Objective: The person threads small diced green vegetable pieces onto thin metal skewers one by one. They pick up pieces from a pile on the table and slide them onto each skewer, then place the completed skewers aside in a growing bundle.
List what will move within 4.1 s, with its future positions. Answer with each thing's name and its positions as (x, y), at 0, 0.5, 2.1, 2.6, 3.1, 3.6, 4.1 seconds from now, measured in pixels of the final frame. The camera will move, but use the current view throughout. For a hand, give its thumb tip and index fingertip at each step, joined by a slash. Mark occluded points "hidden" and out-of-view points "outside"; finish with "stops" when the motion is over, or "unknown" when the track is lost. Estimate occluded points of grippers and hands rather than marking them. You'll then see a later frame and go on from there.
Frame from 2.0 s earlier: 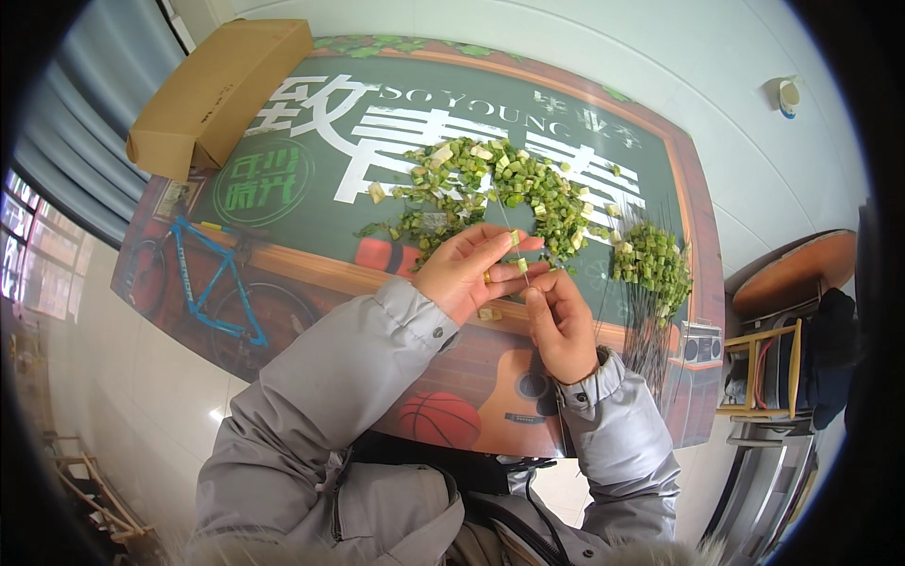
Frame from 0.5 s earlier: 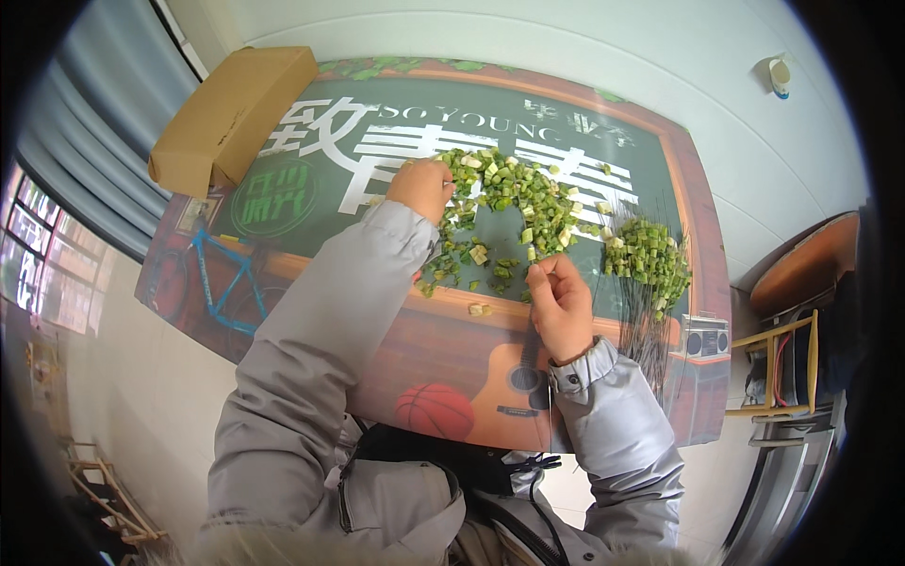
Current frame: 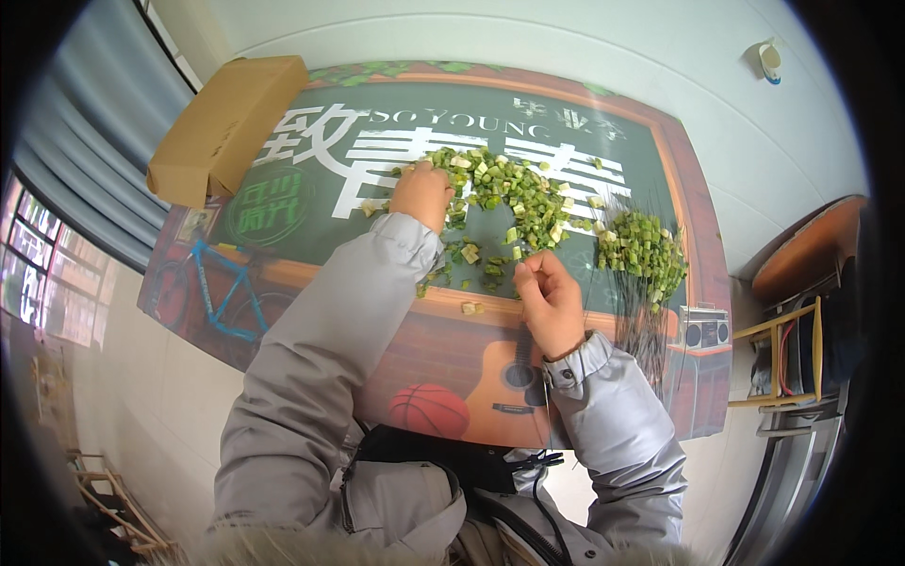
thin metal skewer: (520, 266) (502, 283) (508, 278) stops
diced green vegetable piece: (512, 236) (490, 255) (497, 253) (501, 246) (499, 245) (499, 255) (504, 260)
diced green vegetable piece: hidden (451, 199) (490, 231) stops
left hand: (449, 190)/(443, 186) (438, 199)/(454, 203) (477, 232)/(487, 230) (491, 256)/(502, 229) (487, 242)/(495, 218) (487, 248)/(498, 220) (490, 253)/(503, 223)
right hand: (521, 269)/(522, 278) (504, 289)/(506, 291) (510, 284)/(508, 284) (512, 280)/(510, 280) (513, 276)/(511, 285) stops

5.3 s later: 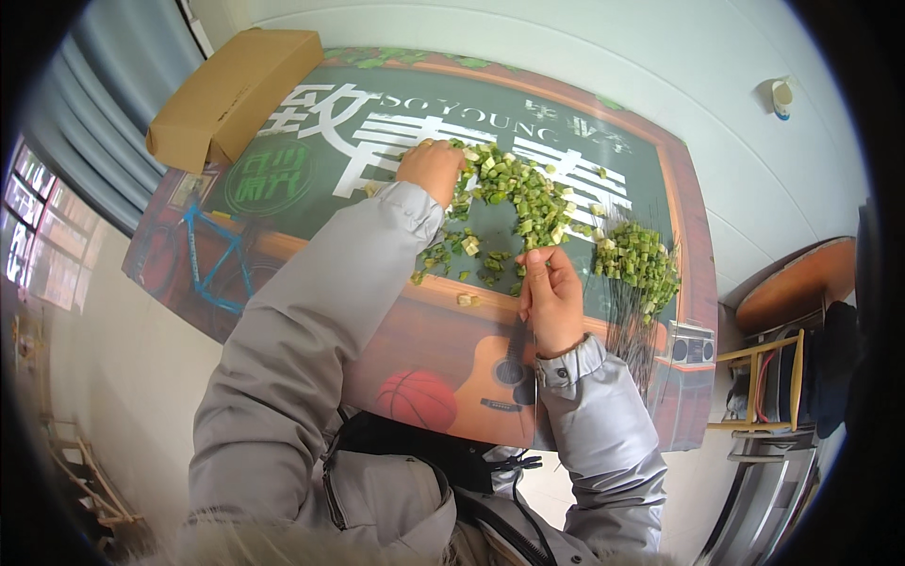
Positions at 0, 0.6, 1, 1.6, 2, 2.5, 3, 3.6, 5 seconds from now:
thin metal skewer: (532, 252) (520, 259) (496, 280) (499, 281) (504, 275) (504, 276) (499, 278) (534, 254) hidden
diced green vegetable piece: hidden (459, 175) (449, 179) (462, 191) (491, 227) (490, 220) (475, 217) hidden hidden
left hand: (453, 172)/(458, 164) (445, 179)/(448, 173) (437, 176)/(444, 186) (448, 186)/(457, 194) (476, 223)/(484, 226) (472, 214)/(483, 218) (458, 195)/(465, 199) (448, 176)/(441, 180) (419, 161)/(430, 180)
right hand: (535, 251)/(523, 263) (524, 259)/(515, 272) (499, 282)/(495, 293) (503, 283)/(496, 292) (507, 278)/(501, 289) (507, 279)/(500, 288) (501, 280)/(496, 288) (537, 259)/(533, 261) (680, 323)/(695, 321)

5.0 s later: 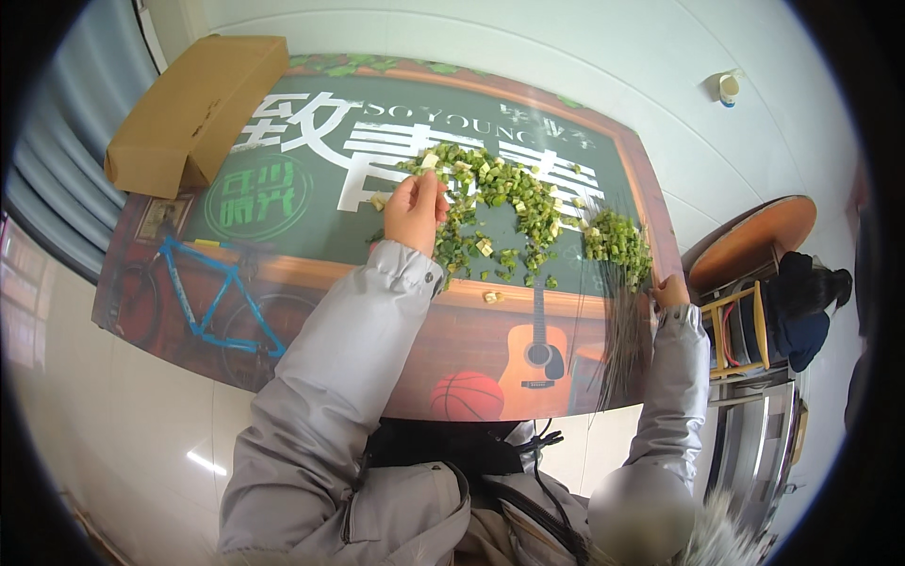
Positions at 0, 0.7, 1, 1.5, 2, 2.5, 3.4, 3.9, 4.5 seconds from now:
thin metal skewer: hidden (707, 272) (612, 239) (596, 216) (578, 214) (569, 219) (512, 273) stops
diced green vegetable piece: hidden hidden hidden hidden hidden (489, 187) (454, 190) stops
left hand: (431, 172)/(441, 189) (416, 166)/(430, 176) (414, 181)/(415, 170) (428, 177)/(427, 166) (468, 179)/(479, 175) (484, 191)/(480, 185) (446, 189)/(451, 195) stops
right hand: (651, 290)/(664, 286) (706, 268)/(706, 269) (616, 237)/(610, 230) (598, 217)/(589, 241) (581, 217)/(575, 243) (572, 221)/(566, 248) (519, 284)/(510, 270) stops

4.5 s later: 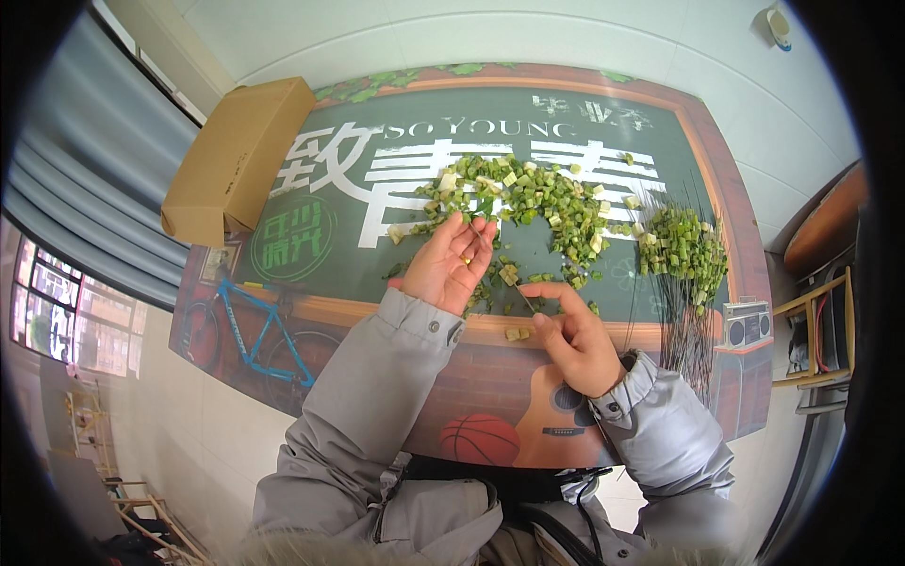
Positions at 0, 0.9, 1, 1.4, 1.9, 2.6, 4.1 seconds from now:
thin metal skewer: (533, 308) (544, 294) (544, 294) (548, 295) (580, 271) (575, 267) (530, 318)
diced green vegetable piece: (467, 218) (528, 263) (531, 266) (538, 273) (577, 253) (571, 249) (519, 300)
left hand: (456, 216)/(465, 221) (517, 259)/(520, 264) (521, 262)/(522, 268) (527, 269)/(532, 269) (443, 216)/(446, 217) (486, 195)/(488, 186) (435, 212)/(455, 216)
right hand: (540, 322)/(530, 295) (547, 308)/(552, 305) (548, 305)/(550, 303) (551, 303)/(551, 300) (584, 271)/(581, 276) (577, 273)/(575, 275) (533, 332)/(537, 324)

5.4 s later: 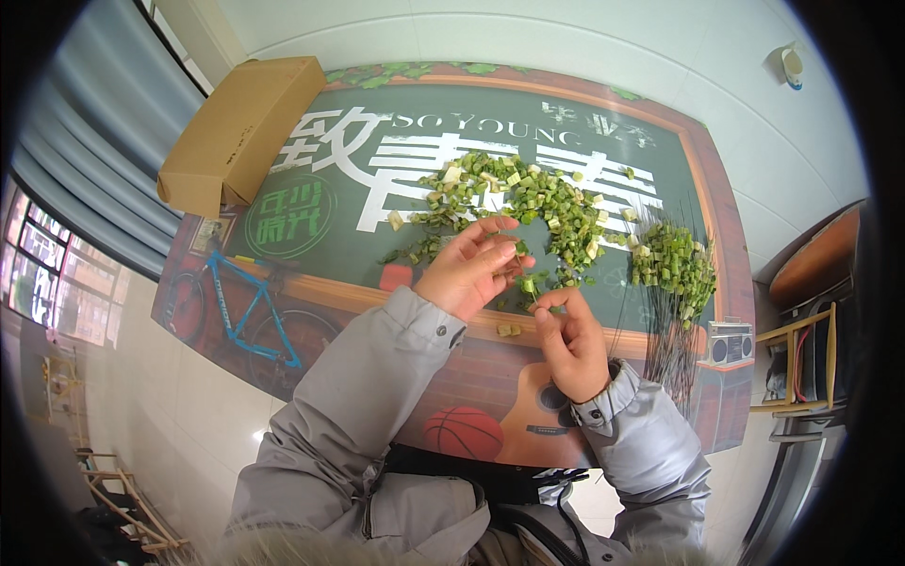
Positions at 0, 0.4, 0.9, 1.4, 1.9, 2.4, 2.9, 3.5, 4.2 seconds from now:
thin metal skewer: (539, 304) (538, 303) (541, 302) (542, 303) (542, 303) (568, 282) (571, 286) (562, 288) (533, 314)
diced green vegetable piece: (529, 286) (530, 285) (534, 287) (536, 292) (536, 291) (565, 269) hidden hidden (524, 300)
diced green vegetable piece: (519, 248) (528, 255) (522, 256) (521, 254) (531, 267) (562, 255) hidden hidden (515, 281)
left hand: (503, 248)/(512, 225) (512, 257)/(524, 233) (523, 281)/(530, 230) (508, 248)/(511, 212) (518, 263)/(525, 230) (509, 247)/(511, 245) (426, 182)/(428, 183) (451, 179)/(456, 170) (469, 202)/(481, 198)
right hand: (539, 317)/(541, 312) (541, 315)/(543, 310) (543, 314)/(544, 310) (543, 311)/(545, 309) (543, 310)/(544, 308) (570, 285)/(566, 286) (576, 283)/(568, 286) (564, 285)/(558, 289) (532, 321)/(531, 322)

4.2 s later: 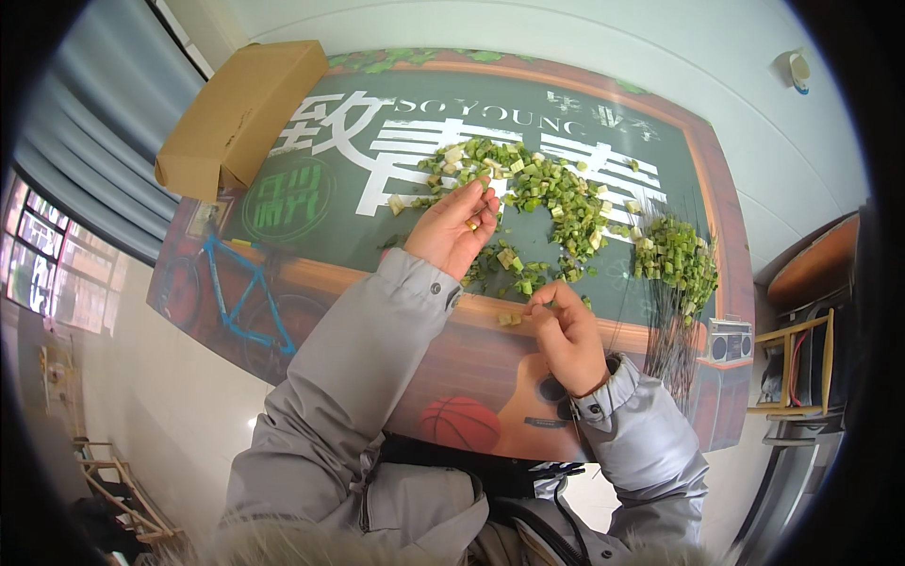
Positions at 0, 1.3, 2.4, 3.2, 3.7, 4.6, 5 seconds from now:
thin metal skewer: (534, 303) (540, 299) (548, 293) (565, 282) (560, 280) (534, 306) (534, 305)
diced green vegetable piece: (526, 289) (532, 285) (542, 279) (562, 266) (556, 263) (524, 292) (526, 291)
diced green vegetable piece: (518, 269) (525, 265) (538, 258) hidden hidden (514, 274) (516, 274)
diced green vegetable piece: (484, 181) (501, 196) (531, 228) hidden hidden (506, 260) (507, 260)
left hand: (472, 187)/(484, 184) (486, 199)/(501, 193) (517, 234)/(525, 229) (450, 172)/(446, 175) (470, 176)/(461, 171) (459, 189)/(477, 190) (462, 190)/(478, 192)
right hand: (534, 310)/(532, 312) (539, 309)/(538, 312) (549, 300)/(544, 300) (569, 282)/(561, 284) (558, 285)/(554, 288) (533, 314)/(531, 313) (535, 313)/(533, 313)

